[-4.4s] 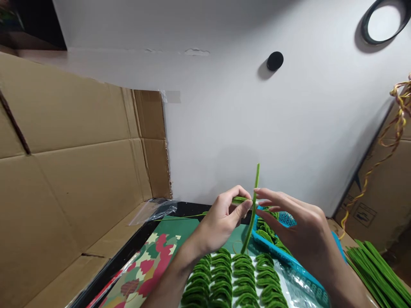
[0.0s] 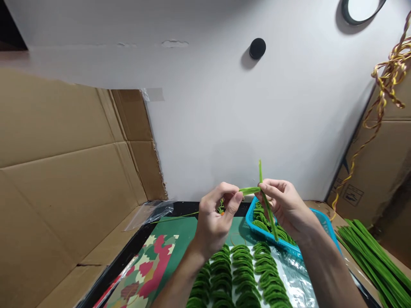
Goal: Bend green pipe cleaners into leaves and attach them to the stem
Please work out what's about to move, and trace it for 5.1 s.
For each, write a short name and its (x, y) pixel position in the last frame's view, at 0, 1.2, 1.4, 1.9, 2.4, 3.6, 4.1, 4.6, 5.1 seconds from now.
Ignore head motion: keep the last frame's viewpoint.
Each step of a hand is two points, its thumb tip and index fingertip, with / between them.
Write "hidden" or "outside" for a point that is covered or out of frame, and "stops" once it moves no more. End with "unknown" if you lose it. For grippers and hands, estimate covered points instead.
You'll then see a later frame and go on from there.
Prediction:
green pipe cleaner leaf: (258, 189) (247, 198) (252, 187) (255, 180) (237, 190) (263, 197) (254, 199) (248, 200) (227, 189)
left hand: (240, 194)/(240, 200) (235, 184)/(233, 192) (235, 184)/(237, 191) (235, 184)/(232, 191) (231, 180)/(229, 187) (265, 207)/(268, 206) (244, 196)/(259, 204) (255, 206)/(249, 210) (233, 183)/(231, 182)
right hand: (256, 186)/(262, 197) (248, 198)/(252, 214) (250, 186)/(250, 198) (255, 181)/(253, 186) (235, 195)/(237, 205) (256, 208)/(273, 217) unknown

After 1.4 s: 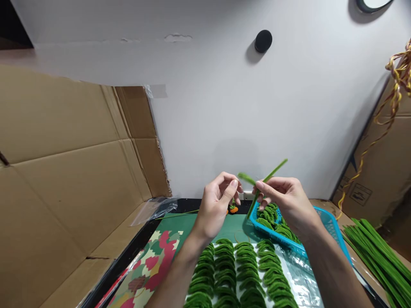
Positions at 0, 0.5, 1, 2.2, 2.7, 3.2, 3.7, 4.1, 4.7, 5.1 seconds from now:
green pipe cleaner leaf: (258, 184) (260, 177) (242, 187) (269, 194) (259, 196) (253, 197) (232, 186) (240, 188) (239, 180) (223, 170)
left hand: (240, 180)/(242, 188) (240, 180)/(237, 188) (236, 177)/(233, 184) (270, 204)/(273, 203) (249, 193)/(264, 201) (260, 203)/(255, 207) (238, 180)/(236, 179) (246, 187)/(244, 187) (246, 179)/(240, 177) (231, 168)/(222, 166)
right hand: (256, 183)/(255, 195) (261, 178)/(258, 183) (240, 192)/(241, 202) (262, 205)/(278, 214) unknown

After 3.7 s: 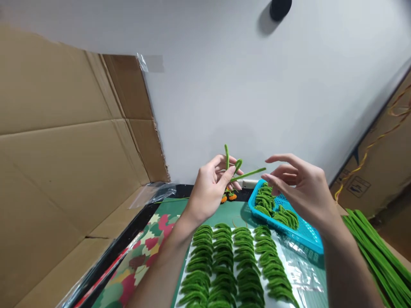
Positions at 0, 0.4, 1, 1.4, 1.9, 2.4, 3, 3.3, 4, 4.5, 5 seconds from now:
green pipe cleaner leaf: (234, 172) (242, 175) (242, 167) (225, 156) (238, 166) (244, 166) (242, 167) (243, 170) (246, 172) (247, 173) (244, 170)
left hand: (241, 166)/(238, 165) (250, 174)/(247, 174) (250, 165)/(242, 164) (234, 153)/(223, 151) (248, 169)/(243, 167) (251, 170)/(243, 164) (246, 166)/(246, 170) (245, 166)/(245, 171) (249, 167)/(245, 173) (251, 167)/(246, 175) (249, 166)/(245, 170)
right hand: (264, 175)/(264, 165) (267, 167)/(266, 163) (258, 157)/(260, 151) (252, 156)/(254, 161) (246, 162)/(245, 163) (254, 160)/(253, 155) (257, 168)/(251, 165) (257, 168)/(247, 168) (261, 169)/(255, 167) (257, 168)/(250, 168) (256, 168)/(249, 164)

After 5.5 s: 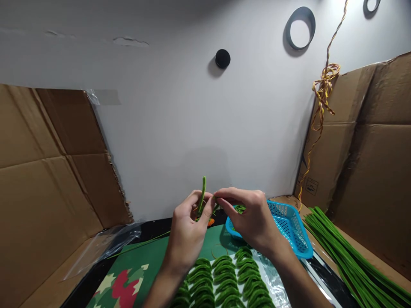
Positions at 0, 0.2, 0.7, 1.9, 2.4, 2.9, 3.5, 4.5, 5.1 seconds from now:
green pipe cleaner leaf: (204, 202) (205, 203) (212, 207) (213, 208) (216, 207) (214, 209) (209, 203) (212, 212) (214, 209)
left hand: (218, 200)/(216, 199) (219, 199)/(218, 201) (227, 205)/(225, 207) (234, 206)/(222, 217) (235, 209)/(228, 215) (230, 206)/(226, 214) (223, 199)/(220, 201) (231, 210)/(224, 220) (230, 206)/(225, 219)
right hand: (219, 199)/(210, 199) (218, 200)/(213, 202) (223, 199)/(222, 201) (223, 205)/(223, 213) (225, 201)/(220, 204) (228, 204)/(221, 207) (219, 200)/(216, 199) (221, 200)/(225, 209) (225, 198)/(220, 200)

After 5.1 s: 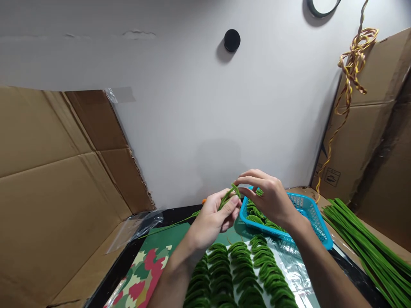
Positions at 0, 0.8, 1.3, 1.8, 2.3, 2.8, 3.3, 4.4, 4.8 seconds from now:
green pipe cleaner leaf: (228, 197) (226, 196) (222, 199) (223, 196) (223, 200) (225, 202) (222, 196) (216, 200) (216, 202)
left hand: (244, 194)/(239, 207) (240, 192)/(240, 199) (237, 192)/(236, 203) (238, 190)/(236, 201) (239, 193)/(237, 204) (241, 196)/(233, 210) (237, 191)/(235, 202) (231, 194)/(231, 204) (232, 201)/(230, 210)
right hand: (238, 186)/(233, 188) (232, 187)/(243, 204) (233, 192)/(240, 208) (236, 190)/(239, 202) (235, 190)/(235, 199) (236, 189)/(234, 198) (238, 191)/(231, 178) (236, 201)/(227, 196) (238, 200)/(232, 201)

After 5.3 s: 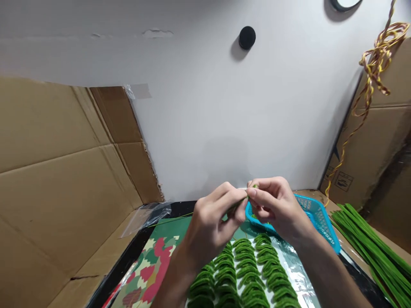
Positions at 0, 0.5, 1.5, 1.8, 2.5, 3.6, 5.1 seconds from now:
green pipe cleaner leaf: (240, 200) (240, 190) (251, 192) (255, 195) (251, 194) (252, 199) (250, 196)
left hand: (243, 203)/(252, 203) (239, 180)/(244, 199) (253, 191)/(252, 202) (254, 203)/(258, 207) (253, 192)/(248, 202) (256, 190)/(251, 208) (249, 187)/(255, 202)
right hand: (244, 192)/(258, 208) (251, 190)/(246, 198) (254, 194)/(260, 206) (254, 194)/(268, 209) (255, 195)/(254, 199) (255, 194)/(262, 209) (256, 189)/(261, 200)

